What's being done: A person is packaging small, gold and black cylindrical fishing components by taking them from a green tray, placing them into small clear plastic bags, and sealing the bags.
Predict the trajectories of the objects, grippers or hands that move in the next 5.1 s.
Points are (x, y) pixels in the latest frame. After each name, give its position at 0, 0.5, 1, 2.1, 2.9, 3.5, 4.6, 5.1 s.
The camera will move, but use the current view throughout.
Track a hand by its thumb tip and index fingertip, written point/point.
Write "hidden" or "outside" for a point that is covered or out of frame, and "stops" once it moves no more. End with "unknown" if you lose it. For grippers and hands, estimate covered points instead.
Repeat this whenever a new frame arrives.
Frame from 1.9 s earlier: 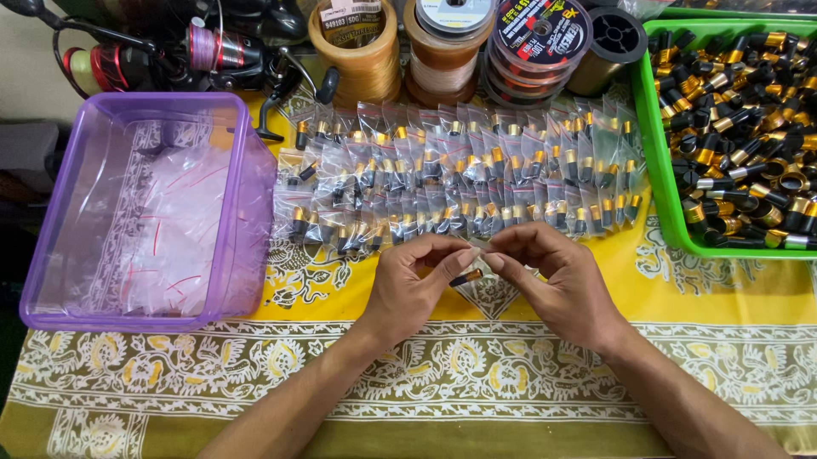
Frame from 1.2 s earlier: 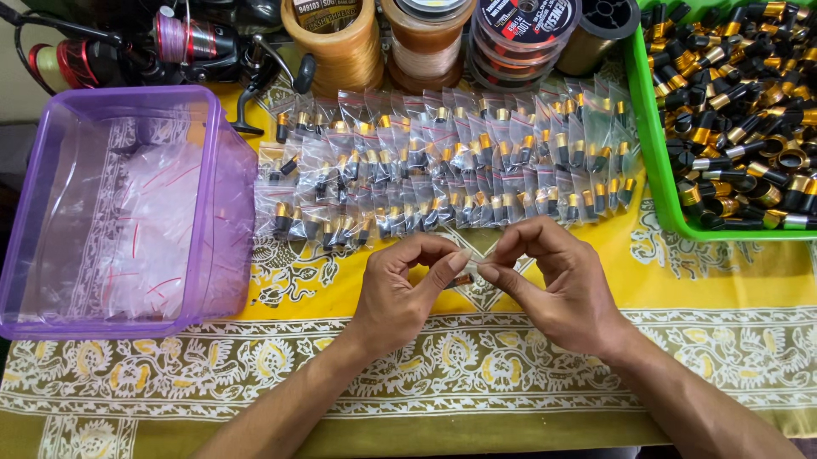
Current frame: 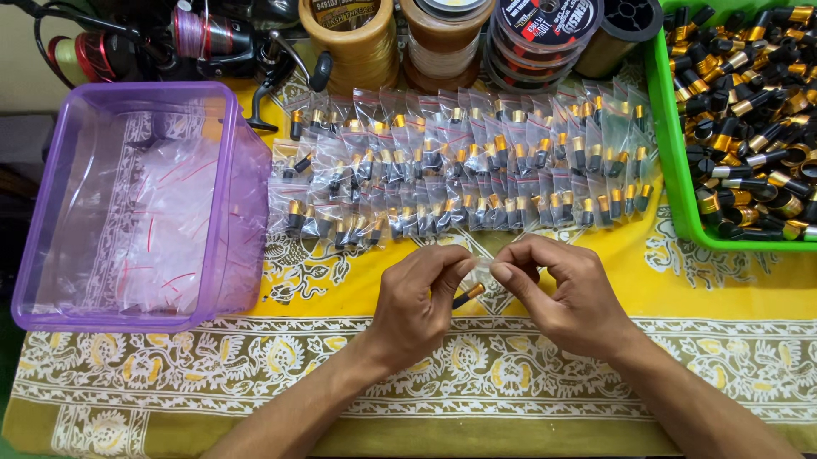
small clear bag containing a gold and black component: (471, 288) (474, 284) (452, 231) (579, 126) (595, 133) hidden hidden hidden
small clear zip bag: hidden hidden hidden hidden hidden hidden (326, 252) (504, 267)
left hand: (465, 259)/(477, 260) (466, 263)/(474, 248) (440, 236)/(439, 206) (584, 144)/(583, 116) (597, 154)/(568, 152) (107, 192)/(149, 162) (314, 257)/(327, 261) (497, 268)/(487, 272)
right hand: (498, 264)/(492, 273) (503, 259)/(501, 266) (496, 267)/(492, 246) (465, 327)/(472, 318) (464, 323)/(470, 318) (447, 324)/(451, 317) (460, 307)/(458, 299) (523, 262)/(518, 232)

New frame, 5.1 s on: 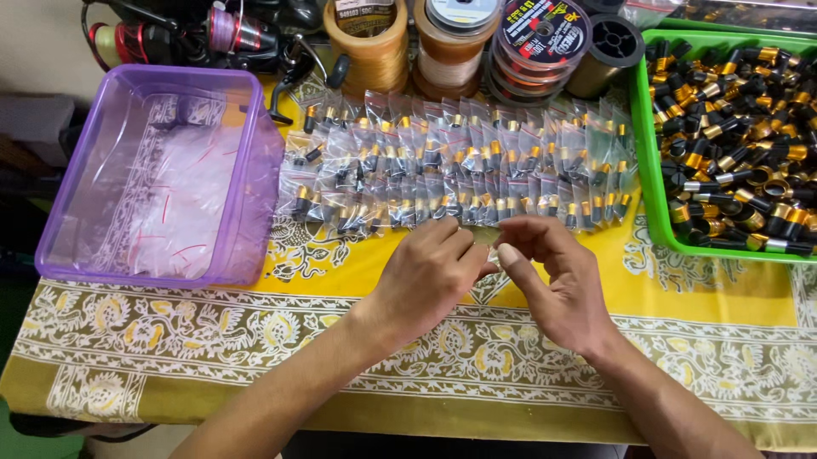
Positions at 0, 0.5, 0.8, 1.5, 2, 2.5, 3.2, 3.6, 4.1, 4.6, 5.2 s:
small clear zip bag: (492, 256) (489, 277) (487, 266) (487, 261) (488, 260) (482, 258) (481, 261) (482, 261) (481, 254) (470, 252) (461, 253)
gold and black cylindrical component: hidden hidden hidden hidden hidden hidden (800, 160) (805, 146) (741, 161) (509, 241) (459, 257)
left hand: (485, 257)/(476, 260) (505, 277)/(490, 261) (499, 280)/(496, 244) (492, 272)/(493, 241) (496, 283)/(488, 244) (493, 284)/(484, 241) (493, 285)/(484, 244) (492, 282)/(483, 242) (493, 278)/(483, 240) (493, 275)/(478, 231) (488, 270)/(477, 230)
right hand: (508, 250)/(506, 222) (487, 257)/(476, 248) (488, 259)/(482, 255) (500, 250)/(488, 244) (641, 197)/(634, 190) outside (792, 173)/(801, 147) (814, 162)/(814, 151) (753, 173)/(754, 155) (522, 252)/(523, 234) (478, 266)/(478, 263)

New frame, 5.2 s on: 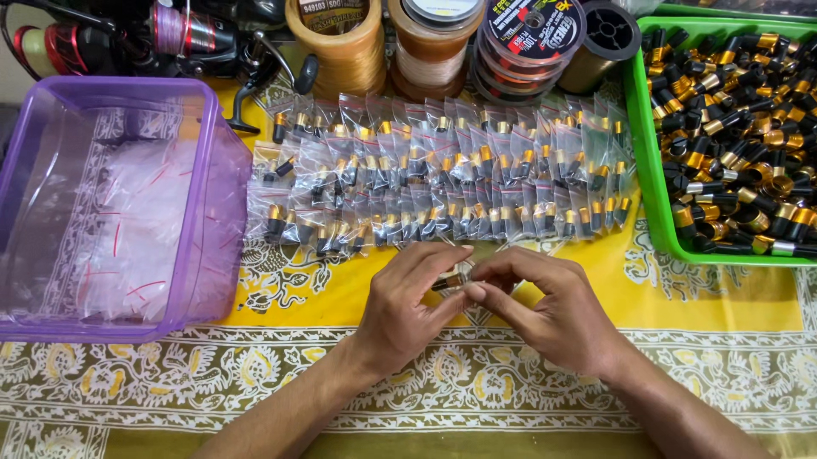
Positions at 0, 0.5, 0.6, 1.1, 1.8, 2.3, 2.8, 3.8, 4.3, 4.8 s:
small clear zip bag: (452, 277) (475, 281) (477, 283) (482, 283) (477, 301) (469, 298) (414, 208) (442, 135) hidden hidden
gold and black cylindrical component: (449, 282) (471, 286) (473, 289) (481, 287) (474, 306) (465, 302) (417, 221) (444, 148) hidden hidden
left hand: (481, 295)/(468, 250) (473, 276)/(478, 268) (476, 278)/(480, 269) (477, 277)/(480, 274) (478, 285)/(478, 283) (471, 284)/(473, 270) (406, 209)/(405, 200) (443, 125)/(445, 102) (454, 145)/(450, 129) (383, 164)/(367, 146)
right hand: (470, 292)/(470, 287) (493, 278)/(488, 263) (493, 280)/(489, 259) (499, 280)/(505, 265) (487, 292)/(485, 290) (492, 286)/(503, 294) (472, 309)/(477, 301) (469, 314)/(479, 305) (470, 314)/(480, 305) (463, 318)/(470, 305)

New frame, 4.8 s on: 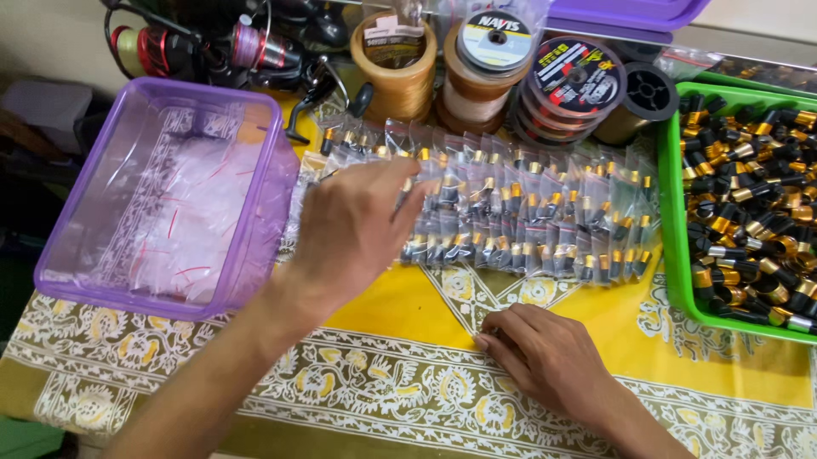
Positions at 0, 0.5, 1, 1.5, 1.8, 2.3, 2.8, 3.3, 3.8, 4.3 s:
small clear zip bag: hidden hidden hidden (201, 216) (156, 180) (334, 245) (506, 277) (530, 294) (511, 330) (514, 327)
left hand: (432, 190)/(419, 171) (133, 193)/(142, 167) (195, 213)/(233, 204) (201, 213)/(166, 210) (148, 171)/(134, 178) (329, 265)/(332, 221) (493, 279)/(494, 277) (523, 308)/(521, 280) (530, 342)/(526, 295) (520, 337)/(532, 303)
right hand: (481, 342)/(488, 331) (478, 330)/(486, 328) (478, 322)/(491, 324) (480, 316)/(493, 320) (479, 320)/(491, 322) (476, 322)/(487, 324) (558, 304)/(556, 286) (527, 303)/(526, 297) (512, 345)/(509, 316) (514, 341)/(518, 344)

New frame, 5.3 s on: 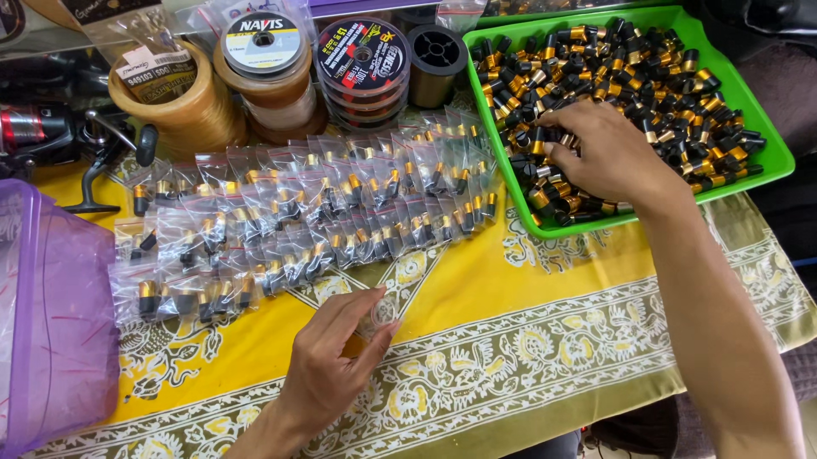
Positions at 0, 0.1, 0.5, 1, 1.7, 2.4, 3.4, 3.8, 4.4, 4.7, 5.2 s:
small clear zip bag: (380, 310) (379, 309) (384, 313) (384, 312) (379, 311) (362, 296) (375, 313) (377, 314) (370, 328) (366, 335) (372, 335)
gold and black cylindrical component: hidden hidden hidden hidden (541, 138) (369, 292) (375, 319) (377, 317) (369, 333) (364, 339) (369, 341)
left hand: (395, 332)/(380, 289) (392, 329)/(378, 288) (396, 329)/(384, 293) (393, 328)/(381, 293) (389, 327)/(375, 291) (371, 319)/(349, 279) (366, 307)/(372, 295) (365, 309)/(373, 304) (367, 318)/(378, 302) (360, 312)/(367, 309) (362, 319)/(367, 302)
right hand: (545, 147)/(540, 120) (554, 158)/(551, 143) (636, 130)/(618, 124) (572, 136)/(575, 128) (551, 152)/(548, 138) (372, 312)/(367, 282) (384, 307)/(382, 295) (387, 303)/(391, 294) (373, 314)/(375, 311) (370, 315)/(373, 315) (385, 316)/(400, 317)

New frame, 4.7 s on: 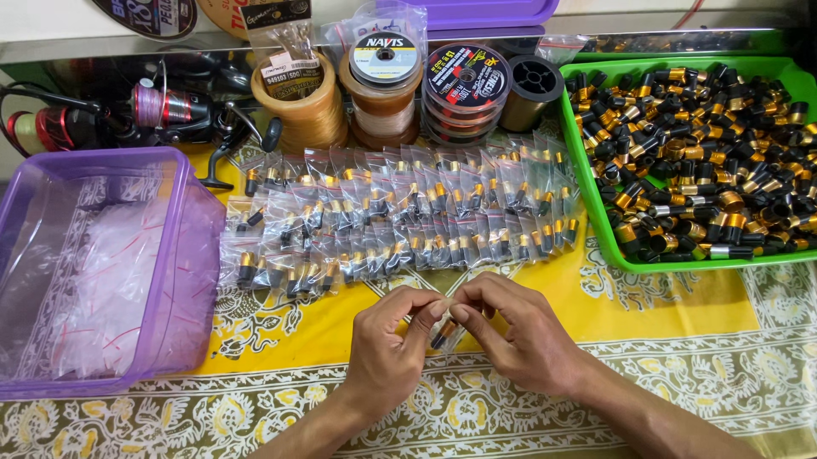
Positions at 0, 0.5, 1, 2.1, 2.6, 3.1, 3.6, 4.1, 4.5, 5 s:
small clear zip bag: (446, 330) (448, 333) (337, 247) hidden hidden hidden hidden hidden hidden hidden
gold and black cylindrical component: (443, 334) (444, 338) (331, 261) hidden hidden hidden hidden hidden hidden hidden
left hand: (443, 307)/(447, 307) (444, 314)/(449, 299) (320, 241)/(322, 224) (230, 219)/(241, 202) (247, 233)/(246, 213) (529, 453)/(533, 446) unknown
right hand: (453, 312)/(453, 313) (461, 317)/(474, 322) (446, 329)/(458, 330) (441, 343)/(451, 335) (441, 345)/(452, 336) (442, 338)/(449, 334) (451, 335)/(460, 333) stops

